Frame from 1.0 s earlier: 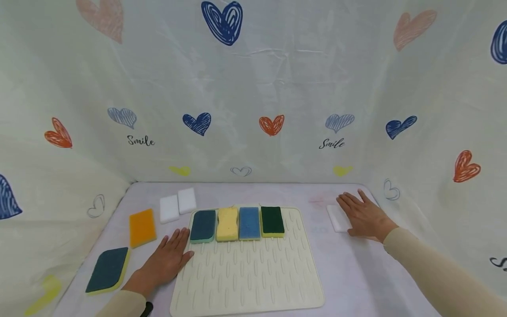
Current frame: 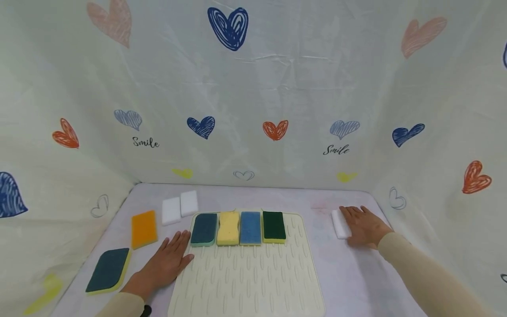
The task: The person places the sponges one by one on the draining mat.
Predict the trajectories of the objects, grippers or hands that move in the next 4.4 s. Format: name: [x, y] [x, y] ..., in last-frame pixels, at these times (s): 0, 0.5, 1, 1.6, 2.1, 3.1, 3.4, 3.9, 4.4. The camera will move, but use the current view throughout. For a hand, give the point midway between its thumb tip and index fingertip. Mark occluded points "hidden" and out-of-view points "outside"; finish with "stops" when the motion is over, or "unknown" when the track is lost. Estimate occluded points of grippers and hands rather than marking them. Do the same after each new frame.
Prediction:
white sponge: [341, 224] [339, 215] [319, 213] [298, 223] [294, 226] stops
right hand: [345, 225] [342, 219] [322, 215] [299, 225] [294, 228] [294, 227] [295, 227] [303, 227] [313, 245]

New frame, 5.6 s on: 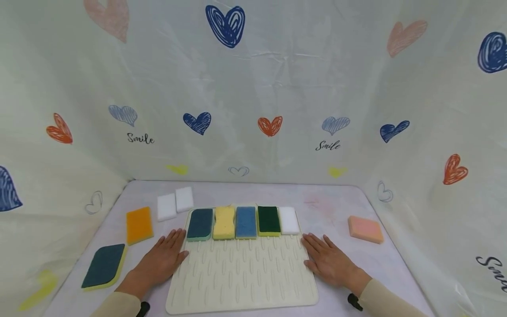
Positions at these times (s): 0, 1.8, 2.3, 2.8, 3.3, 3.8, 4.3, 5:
teal and yellow leaf-shaped sponge: [105, 266] [106, 265] [116, 247] [158, 239] [177, 254] [189, 267] stops

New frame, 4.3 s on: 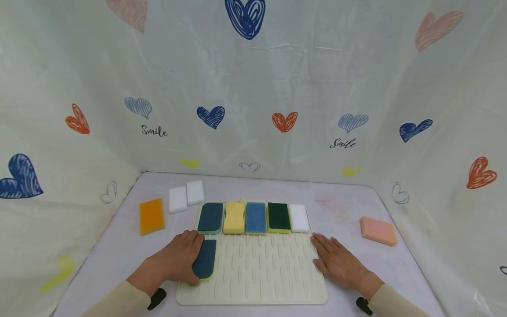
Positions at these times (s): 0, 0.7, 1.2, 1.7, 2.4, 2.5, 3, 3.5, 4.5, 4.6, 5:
left hand: [198, 264] [199, 265] [199, 264] [199, 264] [198, 263] [198, 263] [199, 264] [199, 264] [196, 255] [189, 244] [150, 220]

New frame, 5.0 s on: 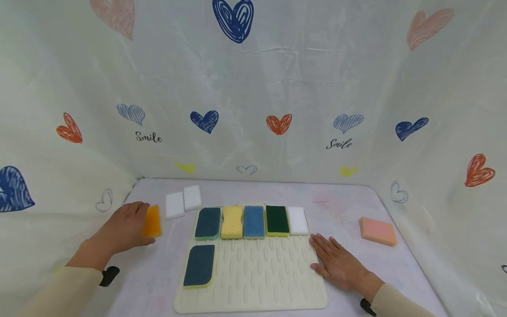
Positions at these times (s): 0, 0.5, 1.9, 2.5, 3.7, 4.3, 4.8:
orange sponge: [151, 222] [151, 221] [151, 210] [163, 206] [225, 244] [232, 258] [234, 263]
left hand: [146, 228] [144, 226] [143, 215] [155, 210] [222, 247] [231, 261] [233, 267]

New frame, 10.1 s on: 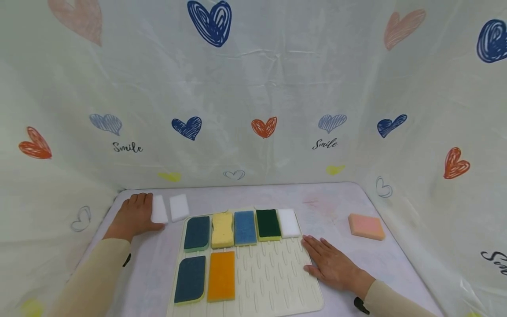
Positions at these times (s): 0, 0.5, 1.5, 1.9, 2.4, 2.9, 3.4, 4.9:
white sponge: [158, 209] [160, 202] [198, 212] [218, 223] [242, 242] [252, 269] [254, 272] [251, 274]
left hand: [150, 215] [151, 206] [192, 216] [214, 227] [240, 245] [251, 271] [254, 276] [221, 232]

